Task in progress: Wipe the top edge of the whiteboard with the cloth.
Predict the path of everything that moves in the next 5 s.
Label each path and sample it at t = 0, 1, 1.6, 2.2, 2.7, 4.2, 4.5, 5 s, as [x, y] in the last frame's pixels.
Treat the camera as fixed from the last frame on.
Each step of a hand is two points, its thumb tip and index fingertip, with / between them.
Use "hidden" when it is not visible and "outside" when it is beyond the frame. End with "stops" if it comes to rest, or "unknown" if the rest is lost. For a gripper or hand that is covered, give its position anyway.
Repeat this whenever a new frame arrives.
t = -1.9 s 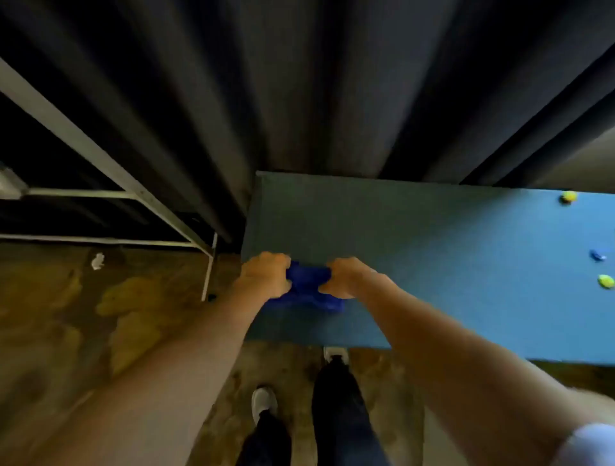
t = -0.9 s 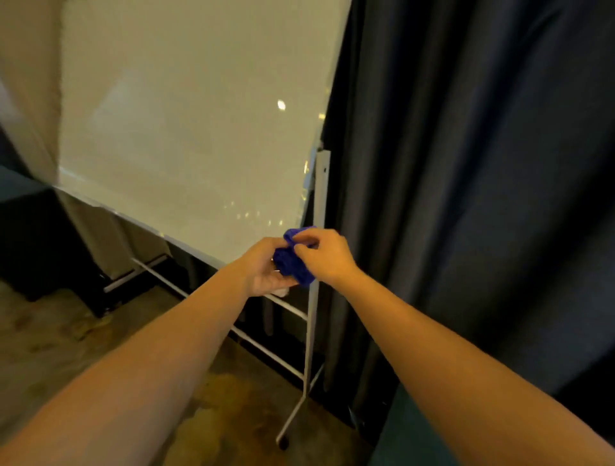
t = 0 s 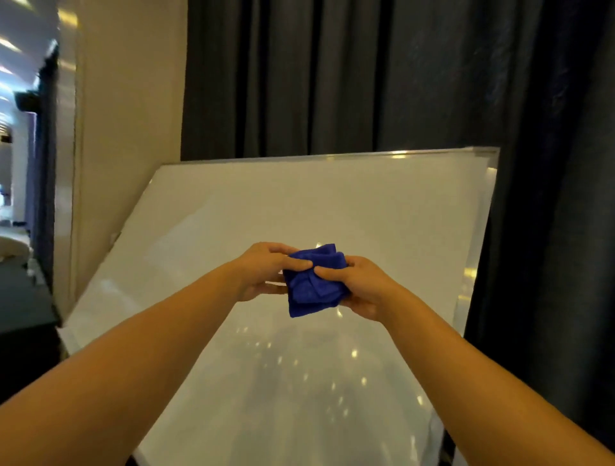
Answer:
blue cloth: [315, 280] [299, 139] [305, 150] [319, 152] [335, 153] [410, 151] [403, 150] [441, 146]
left hand: [312, 267]/[307, 258] [289, 155]/[290, 147] [294, 150]/[295, 162] [290, 157]/[290, 166] [295, 156]/[295, 167] [345, 150]/[341, 169] stops
right hand: [314, 269]/[312, 261] [302, 143]/[299, 129] [296, 150]/[309, 145] [311, 159]/[321, 147] [329, 157]/[340, 148] [403, 154]/[415, 140] [402, 161]/[406, 141] [435, 158]/[450, 138]

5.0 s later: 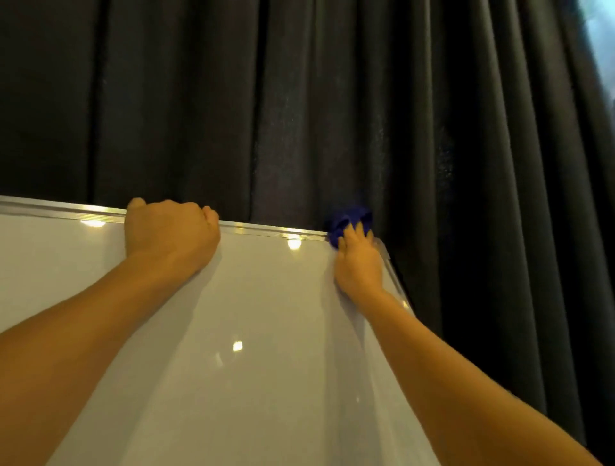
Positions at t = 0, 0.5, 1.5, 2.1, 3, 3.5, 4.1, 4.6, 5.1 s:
blue cloth: [350, 226] [270, 249] [399, 304] [468, 464] outside outside outside outside outside
left hand: [201, 203]/[185, 240] [213, 204]/[193, 233] [357, 277]/[346, 240] [377, 328]/[356, 275] outside outside outside outside outside
right hand: [350, 239]/[355, 218] [287, 266]/[277, 238] [386, 318]/[400, 297] outside/[466, 451] outside outside outside outside outside

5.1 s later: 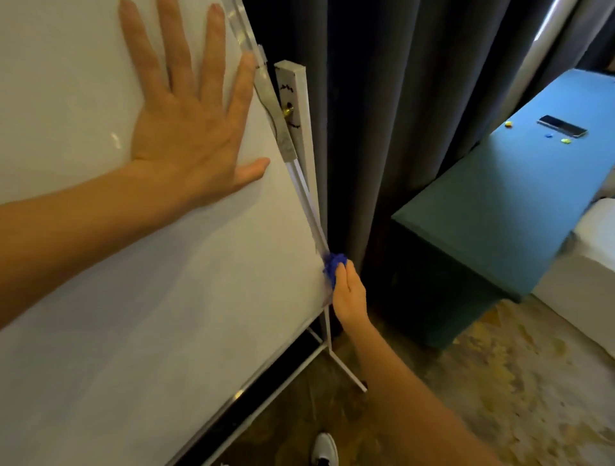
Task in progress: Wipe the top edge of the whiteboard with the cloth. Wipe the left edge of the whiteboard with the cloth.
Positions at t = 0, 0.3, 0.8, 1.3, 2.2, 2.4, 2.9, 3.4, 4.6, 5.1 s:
blue cloth: [335, 267] [340, 300] [372, 329] [377, 337] [378, 377] [294, 429] [334, 380] outside [300, 436] outside
left hand: [271, 156]/[252, 45] [282, 179]/[254, 60] [287, 198]/[260, 112] [341, 366]/[335, 392] [329, 352]/[332, 337] [330, 350]/[333, 347] [316, 348]/[315, 356] [309, 355]/[315, 347] [305, 361]/[322, 346] [267, 400]/[268, 401]
right hand: [338, 267]/[328, 270] [330, 308]/[333, 286] [359, 334]/[366, 318] [376, 356]/[361, 322] [395, 370]/[369, 400] [328, 397]/[308, 422] [342, 364]/[334, 369] [268, 439]/[259, 463] [312, 408]/[295, 428] outside

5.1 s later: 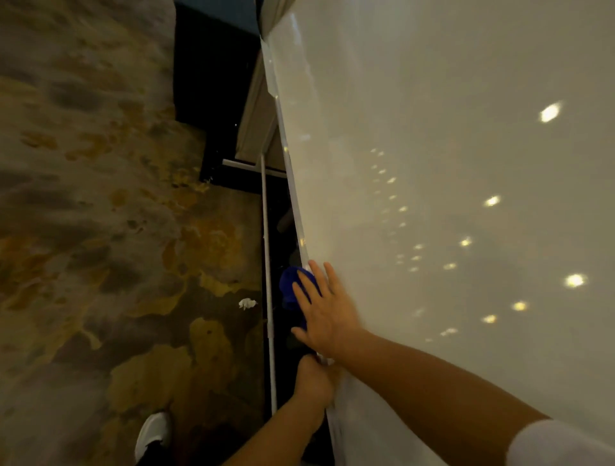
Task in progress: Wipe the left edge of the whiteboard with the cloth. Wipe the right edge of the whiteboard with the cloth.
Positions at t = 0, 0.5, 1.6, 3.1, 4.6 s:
blue cloth: [298, 285] [290, 229] [293, 145] [279, 75] [282, 21]
left hand: [339, 358]/[341, 359] [341, 308]/[322, 309] [247, 141]/[262, 164] [276, 82]/[290, 104] [276, 37]/[284, 44]
right hand: [289, 325]/[294, 278] [272, 259]/[284, 225] [287, 161]/[294, 137] [278, 69]/[277, 68] [267, 24]/[276, 18]

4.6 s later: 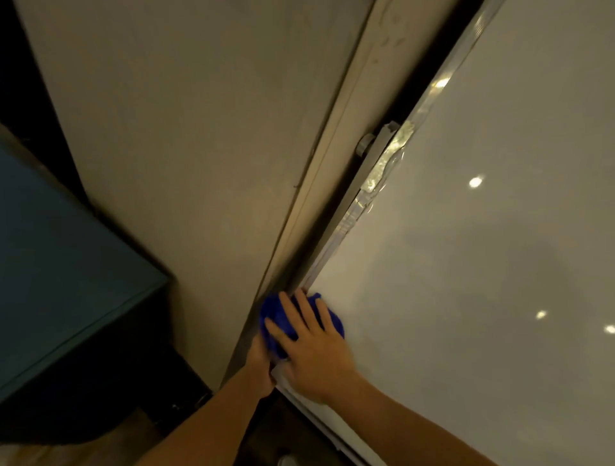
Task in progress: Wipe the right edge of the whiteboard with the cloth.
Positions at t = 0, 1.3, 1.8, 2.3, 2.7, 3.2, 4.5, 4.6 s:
blue cloth: [296, 322] [335, 263] [416, 154] [446, 82] [490, 20] outside outside outside
left hand: [272, 326]/[283, 315] [318, 288]/[322, 285] [385, 225]/[373, 171] [437, 152]/[421, 80] [441, 175]/[397, 140] [473, 161]/[421, 121] [574, 63]/[523, 5] outside
right hand: [280, 359]/[272, 321] [327, 289]/[300, 266] [390, 162]/[395, 126] [413, 149]/[425, 96] [460, 90]/[482, 5] outside outside outside

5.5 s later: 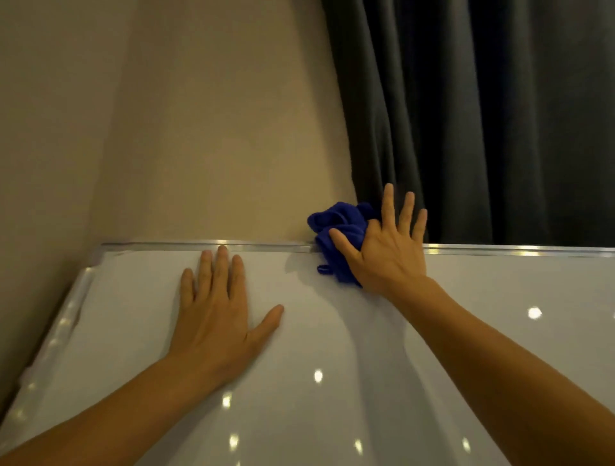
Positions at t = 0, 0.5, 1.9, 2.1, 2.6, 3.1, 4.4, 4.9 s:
blue cloth: [342, 238] [367, 249] [422, 268] [463, 271] [575, 273] outside outside outside
left hand: [276, 304]/[233, 250] [338, 298]/[283, 242] [412, 281]/[348, 236] [452, 305]/[390, 263] [608, 301]/[530, 252] outside/[599, 248] outside outside
right hand: [331, 228]/[368, 213] [354, 271]/[348, 234] [410, 258]/[416, 223] [462, 268]/[454, 238] [582, 282]/[562, 243] outside/[614, 247] outside outside

